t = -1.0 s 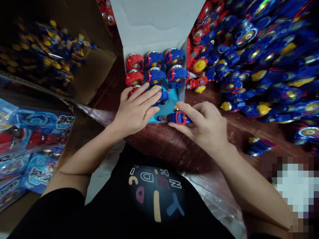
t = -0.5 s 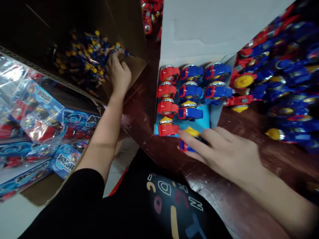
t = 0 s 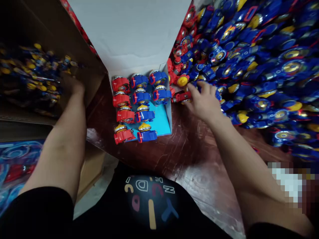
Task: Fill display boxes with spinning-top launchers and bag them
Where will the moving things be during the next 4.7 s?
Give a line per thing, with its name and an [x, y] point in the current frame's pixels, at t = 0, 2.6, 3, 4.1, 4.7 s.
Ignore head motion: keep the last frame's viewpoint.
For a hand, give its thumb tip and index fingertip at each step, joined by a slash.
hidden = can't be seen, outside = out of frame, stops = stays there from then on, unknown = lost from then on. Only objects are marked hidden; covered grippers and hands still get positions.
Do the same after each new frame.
red spinning-top launcher: [182, 97] [165, 113] stops
red spinning-top launcher: hidden hidden [202, 94] [201, 172] [196, 169]
small tube with yellow cap: hidden hidden [66, 64] [165, 166] [164, 167]
left hand: [76, 73]/[73, 69] [62, 75]/[55, 74] [80, 68]/[62, 60] [169, 175]/[167, 158] [172, 175]/[164, 164]
right hand: [182, 103]/[188, 86] [166, 99]/[167, 90] [208, 100]/[204, 92] [187, 178]/[196, 163] [188, 172]/[194, 163]

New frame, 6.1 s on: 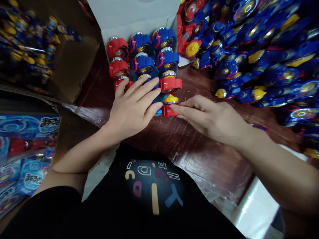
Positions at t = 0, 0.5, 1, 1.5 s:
blue printed display box: [144, 61] [156, 73] [149, 71] [147, 69]
left hand: [159, 107]/[161, 97] [91, 8]/[95, 46] [109, 88]/[93, 89] [113, 100]/[110, 103]
right hand: [186, 118]/[172, 109] [214, 110]/[202, 93] [179, 92]/[189, 88] [175, 106]/[175, 105]

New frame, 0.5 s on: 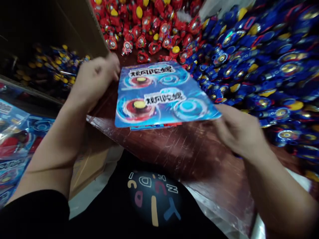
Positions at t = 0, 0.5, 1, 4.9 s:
blue printed display box: [159, 94] [154, 93] [153, 91] [164, 174]
left hand: [127, 61]/[121, 76] [125, 102]/[115, 102] [126, 112]/[122, 114] unknown
right hand: [202, 121]/[193, 110] [177, 109]/[185, 106] [175, 120]/[175, 119] unknown

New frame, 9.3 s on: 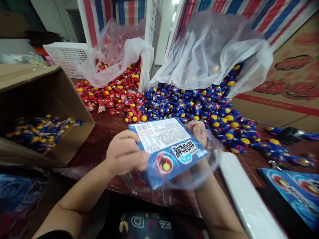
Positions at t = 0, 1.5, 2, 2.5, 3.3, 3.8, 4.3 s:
blue printed display box: [167, 149] [167, 147] [167, 147] [167, 147] [163, 149] [150, 151] hidden
clear plastic bag: [182, 159] [159, 150] [160, 138] [161, 130] [163, 146] [144, 156] hidden
left hand: [148, 162]/[143, 162] [125, 127]/[114, 100] unknown
right hand: [196, 121]/[188, 125] [162, 98]/[158, 108] unknown

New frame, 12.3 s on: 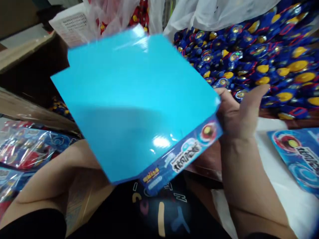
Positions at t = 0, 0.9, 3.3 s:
cyan printed cardboard insert: [140, 110] [155, 108] [132, 109]
right hand: [246, 85]/[201, 100] [158, 114]/[161, 116] [154, 82]/[152, 83]

